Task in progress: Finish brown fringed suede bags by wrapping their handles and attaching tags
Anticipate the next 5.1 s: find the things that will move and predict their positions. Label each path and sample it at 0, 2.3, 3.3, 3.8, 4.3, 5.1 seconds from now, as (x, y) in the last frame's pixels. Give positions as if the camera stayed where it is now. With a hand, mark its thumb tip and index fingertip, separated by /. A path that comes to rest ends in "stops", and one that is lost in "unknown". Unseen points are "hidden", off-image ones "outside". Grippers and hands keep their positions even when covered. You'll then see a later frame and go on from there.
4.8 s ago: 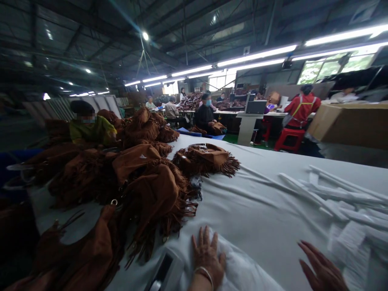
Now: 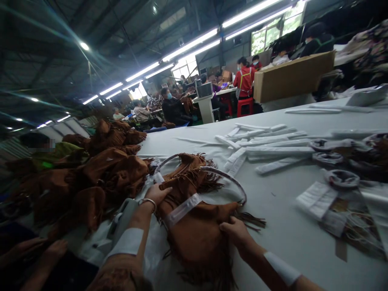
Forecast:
brown fringed suede bag with white band: (197, 230) outside outside outside outside outside
left hand: (173, 188)/(168, 190) outside outside (244, 266)/(241, 264) (251, 252)/(250, 240) unknown
right hand: (223, 227)/(220, 223) outside unknown

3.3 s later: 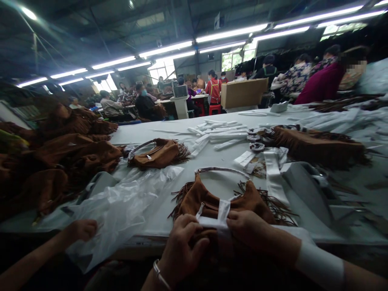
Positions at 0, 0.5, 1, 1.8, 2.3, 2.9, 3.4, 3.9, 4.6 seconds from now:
brown fringed suede bag with white band: (224, 222) (220, 218) (225, 216) (246, 234) (352, 230) (219, 256) (227, 246) (224, 239) (225, 239)
long white foam sleeve: (221, 225) (218, 223) (241, 229) (262, 249) hidden hidden hidden hidden hidden
left hand: (205, 237)/(204, 232) (194, 182)/(193, 184) (200, 179)/(201, 178) unknown

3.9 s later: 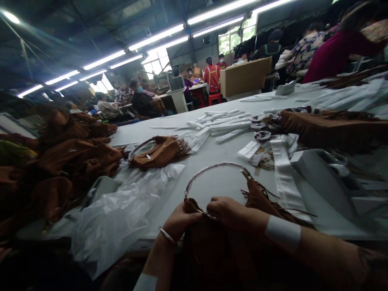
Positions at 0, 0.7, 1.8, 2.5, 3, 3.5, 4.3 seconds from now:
brown fringed suede bag with white band: (230, 241) (232, 240) (240, 236) (239, 221) (246, 209) (246, 219) (244, 250)
small white hang tag: hidden hidden hidden hidden (263, 157) (282, 135) (226, 197)
left hand: (204, 217)/(199, 212) (194, 204)/(184, 194) (198, 185)/(195, 186) (194, 184)/(193, 190) (193, 183)/(192, 189) unknown
right hand: (214, 215)/(211, 217) (212, 222)/(212, 213) (222, 220)/(220, 222) (265, 183)/(262, 186) (261, 152)/(264, 152) (286, 122)/(283, 124) (235, 220)/(221, 198)

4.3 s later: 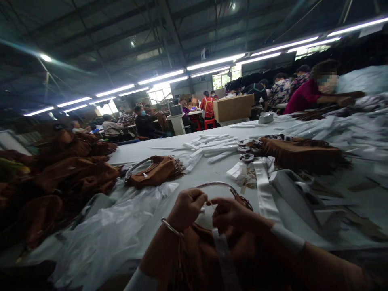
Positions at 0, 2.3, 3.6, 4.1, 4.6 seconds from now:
brown fringed suede bag with white band: (221, 252) (230, 228) hidden hidden (213, 234)
small white hang tag: (208, 206) (186, 224) hidden hidden (181, 209)
left hand: (206, 196)/(207, 204) (184, 204)/(180, 204) unknown
right hand: (214, 225)/(206, 209) (182, 219)/(183, 215) unknown

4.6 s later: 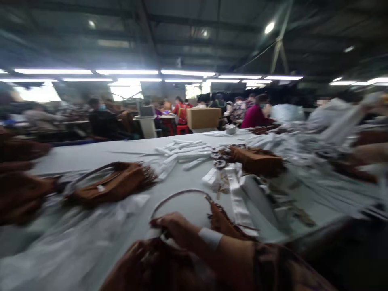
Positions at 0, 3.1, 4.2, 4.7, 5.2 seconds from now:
brown fringed suede bag with white band: (197, 259) (219, 248) (234, 222) (226, 213) (219, 205)
coiled brown strap in white wrap: (219, 164) (219, 164) (219, 164) (217, 162) (210, 173)
left hand: (144, 239)/(150, 237) (189, 190)/(186, 204) (186, 201)/(183, 211) unknown

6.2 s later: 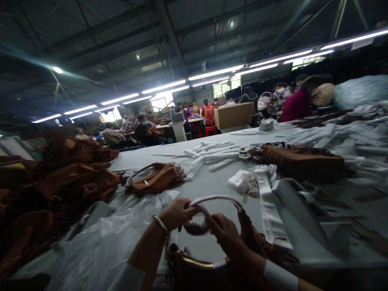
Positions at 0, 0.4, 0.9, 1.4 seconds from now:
left hand: (203, 207)/(197, 215) (202, 202)/(196, 214) (198, 199)/(198, 211) (207, 219)/(204, 217)
right hand: (208, 216)/(209, 221) (207, 217)/(201, 223) (210, 212)/(206, 214) (211, 209)/(207, 208)

